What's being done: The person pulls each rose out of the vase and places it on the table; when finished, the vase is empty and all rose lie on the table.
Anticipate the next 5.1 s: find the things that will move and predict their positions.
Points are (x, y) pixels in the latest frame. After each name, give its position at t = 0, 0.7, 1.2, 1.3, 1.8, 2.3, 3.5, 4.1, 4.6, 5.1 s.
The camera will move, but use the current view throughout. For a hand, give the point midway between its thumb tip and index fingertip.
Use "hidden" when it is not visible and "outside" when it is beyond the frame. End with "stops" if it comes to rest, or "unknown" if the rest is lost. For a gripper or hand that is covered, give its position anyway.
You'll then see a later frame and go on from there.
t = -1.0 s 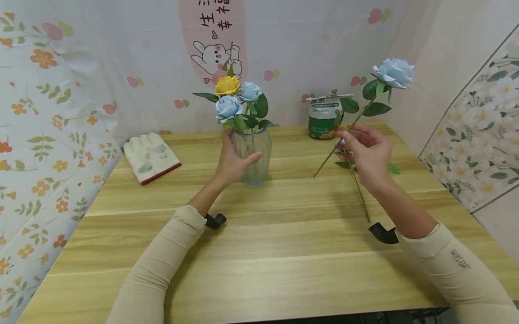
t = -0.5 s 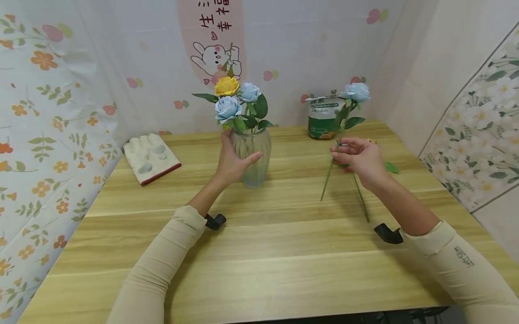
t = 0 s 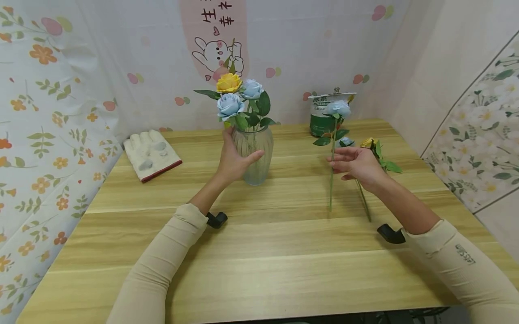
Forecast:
light blue rose: (337, 111) (329, 127) (325, 136) (323, 139) (320, 144) stops
right hand: (338, 156) (336, 166) (335, 172) (335, 173) (332, 173) (331, 170) (314, 167) (282, 150) (261, 131) (251, 130)

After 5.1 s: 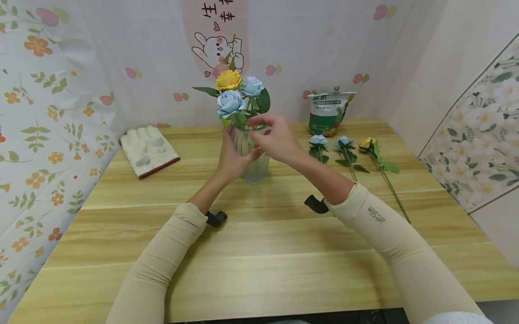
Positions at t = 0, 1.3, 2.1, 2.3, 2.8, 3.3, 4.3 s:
light blue rose: (230, 103) (247, 95) (263, 100) (268, 100) (285, 90) (287, 94) (298, 86)
right hand: (251, 128) (250, 125) (258, 118) (261, 119) (268, 112) stops

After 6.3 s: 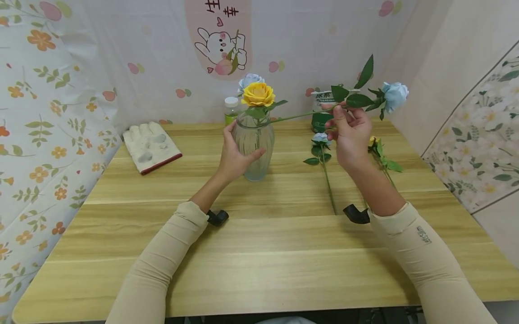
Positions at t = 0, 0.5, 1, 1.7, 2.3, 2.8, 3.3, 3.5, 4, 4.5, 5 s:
light blue rose: (394, 96) (396, 101) (331, 90) (294, 112) (293, 124) (295, 133) (294, 136) (295, 135) (286, 136) (290, 133) (291, 141)
right hand: (341, 106) (349, 107) (321, 122) (304, 144) (301, 153) (302, 157) (300, 159) (300, 159) (298, 162) (301, 157) (305, 155)

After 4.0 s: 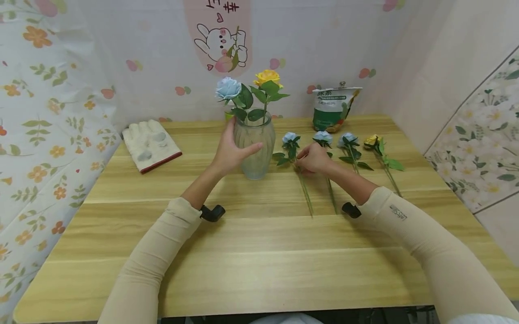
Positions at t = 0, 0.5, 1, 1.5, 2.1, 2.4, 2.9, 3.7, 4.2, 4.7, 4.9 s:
yellow rose: (268, 79) (268, 79) (268, 79) (268, 79) (265, 80) (264, 81) (282, 82) (292, 84) (306, 81) (320, 85) (330, 91)
right hand: (300, 161) (302, 156) (307, 153) (277, 128) (265, 111) (263, 111) (270, 111) (273, 108) (272, 108) (279, 108) (283, 108)

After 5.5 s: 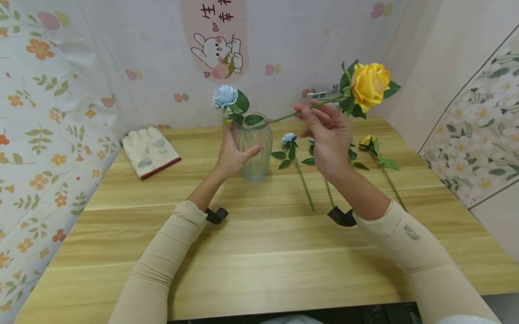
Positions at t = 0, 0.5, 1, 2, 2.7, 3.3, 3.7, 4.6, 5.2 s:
yellow rose: (369, 86) (437, 83) (416, 82) (397, 114) (389, 132) (387, 138) stops
right hand: (309, 106) (364, 107) (394, 124) (407, 141) (405, 153) (405, 156) unknown

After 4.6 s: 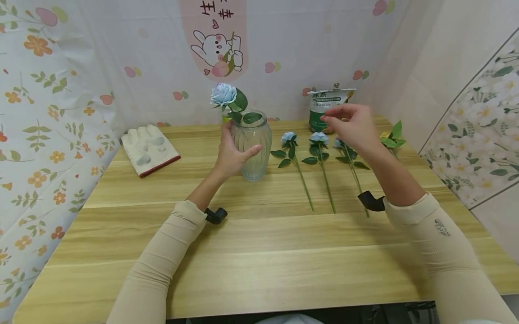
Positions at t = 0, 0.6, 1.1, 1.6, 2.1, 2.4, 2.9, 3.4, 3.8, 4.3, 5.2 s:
light blue rose: (224, 95) (224, 95) (224, 95) (234, 91) (243, 88) (224, 101) (226, 105) (248, 100) (253, 109) (265, 103) (263, 105)
right hand: (327, 116) (251, 130) (226, 130) (240, 121) (249, 117) (244, 125) (238, 125) (251, 114) (254, 122) (263, 114) (259, 121)

